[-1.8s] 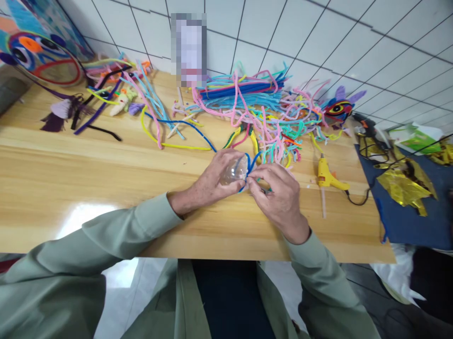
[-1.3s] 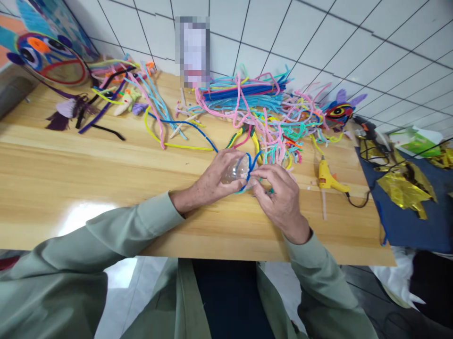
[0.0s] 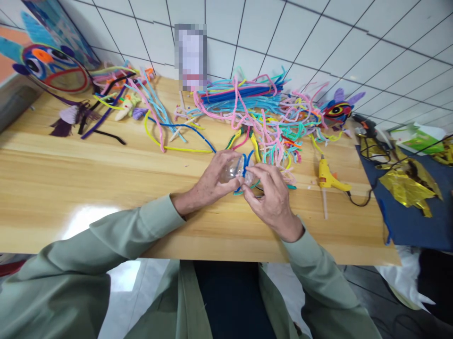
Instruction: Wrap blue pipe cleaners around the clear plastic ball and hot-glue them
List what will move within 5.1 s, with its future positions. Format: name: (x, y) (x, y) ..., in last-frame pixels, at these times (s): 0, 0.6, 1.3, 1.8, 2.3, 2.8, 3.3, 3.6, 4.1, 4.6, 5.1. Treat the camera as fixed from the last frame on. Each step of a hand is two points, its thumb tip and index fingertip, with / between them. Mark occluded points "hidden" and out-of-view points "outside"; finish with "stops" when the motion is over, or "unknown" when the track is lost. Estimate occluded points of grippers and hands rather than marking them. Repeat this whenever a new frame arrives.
clear plastic ball: (237, 170) (237, 173) (240, 178) (240, 178) (241, 179) (242, 180) (242, 181) (239, 180) (238, 171) stops
blue pipe cleaner: (245, 167) (246, 168) (246, 178) (246, 178) (246, 179) (247, 180) (247, 182) (244, 178) (235, 168) stops
left hand: (243, 180)/(244, 159) (242, 186)/(244, 161) (243, 193)/(252, 165) (244, 194)/(250, 162) (243, 193)/(251, 163) (243, 195)/(251, 167) (243, 196)/(253, 168) (241, 192)/(249, 165) (236, 176)/(236, 155) stops
right hand: (245, 182)/(243, 169) (245, 185)/(242, 170) (249, 189)/(245, 180) (246, 191)/(242, 169) (249, 190)/(243, 171) (252, 187)/(246, 168) (252, 186)/(243, 172) (263, 179)/(255, 174) (248, 183)/(249, 169) (241, 184)/(244, 167) (241, 184)/(243, 168)

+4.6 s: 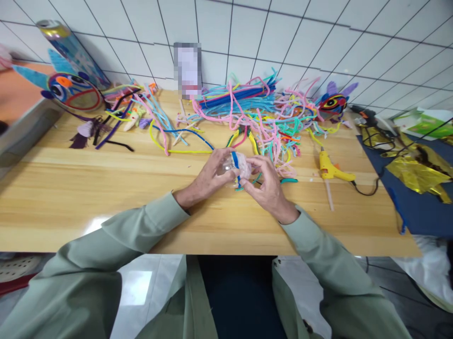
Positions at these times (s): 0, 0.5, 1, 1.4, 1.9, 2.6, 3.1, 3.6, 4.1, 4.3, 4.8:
left hand: (237, 173)/(236, 153) (237, 174)/(236, 154) (235, 174)/(237, 153) (236, 174)/(236, 154) (237, 173)/(236, 153) (239, 177)/(239, 156) (237, 180)/(238, 156) stops

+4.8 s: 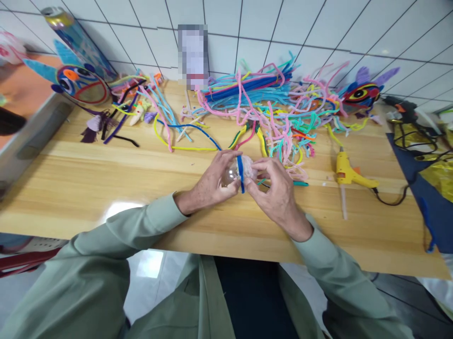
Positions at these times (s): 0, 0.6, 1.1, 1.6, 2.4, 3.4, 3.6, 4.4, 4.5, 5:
right hand: (248, 178)/(250, 172) (249, 180)/(249, 173) (250, 179)/(251, 173) (249, 177)/(253, 174) (251, 177)/(255, 175) (251, 178)/(252, 173) (251, 178)/(252, 173) (250, 184)/(251, 168) (251, 185)/(251, 168) (253, 188)/(253, 169)

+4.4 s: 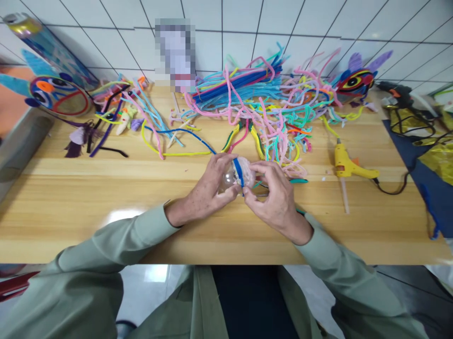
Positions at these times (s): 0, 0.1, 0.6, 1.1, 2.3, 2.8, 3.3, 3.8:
left hand: (238, 187)/(242, 158) (239, 188)/(244, 159) (241, 190)/(245, 161) (239, 187)/(243, 161) (236, 188)/(238, 160) (239, 188)/(239, 160) (240, 183)/(235, 158) (236, 177)/(232, 155)

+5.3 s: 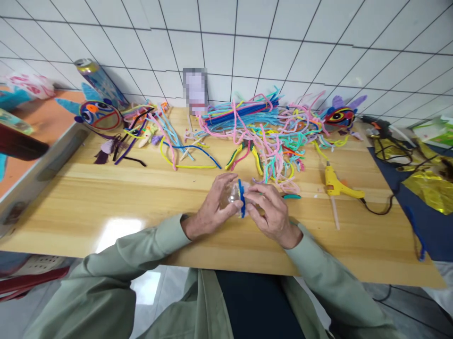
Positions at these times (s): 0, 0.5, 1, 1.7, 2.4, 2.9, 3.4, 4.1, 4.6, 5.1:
clear plastic ball: (238, 196) (237, 200) (237, 199) (236, 204) (238, 204) (238, 182) (243, 181) stops
blue pipe cleaner: (242, 197) (243, 199) (242, 198) (239, 203) (240, 203) (241, 180) (246, 179) stops
yellow hot glue gun: (335, 184) (335, 184) (335, 184) (335, 184) (333, 181) (356, 178) (301, 182) (285, 189) stops
left hand: (241, 205)/(239, 178) (246, 208)/(244, 187) (246, 207)/(243, 187) (241, 211)/(243, 191) (242, 209)/(242, 189) (243, 190)/(239, 166) (247, 188)/(246, 166) (248, 190)/(246, 166) stops
right hand: (249, 202)/(240, 197) (250, 202)/(243, 198) (251, 203)/(239, 198) (264, 203)/(254, 214) (349, 193)/(341, 178) (356, 185)/(352, 173) (291, 193)/(284, 186) (277, 200)/(271, 197) (276, 200)/(268, 194) (280, 199)/(274, 198)

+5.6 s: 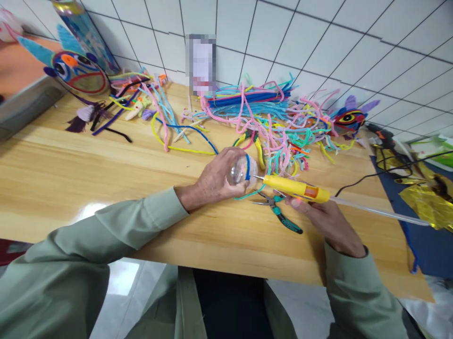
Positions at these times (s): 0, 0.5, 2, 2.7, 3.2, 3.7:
right hand: (287, 199)/(281, 196) (284, 198)/(278, 194) (280, 200)/(280, 203) (280, 200)/(280, 208) (280, 198)/(277, 203) (285, 199)/(283, 205)

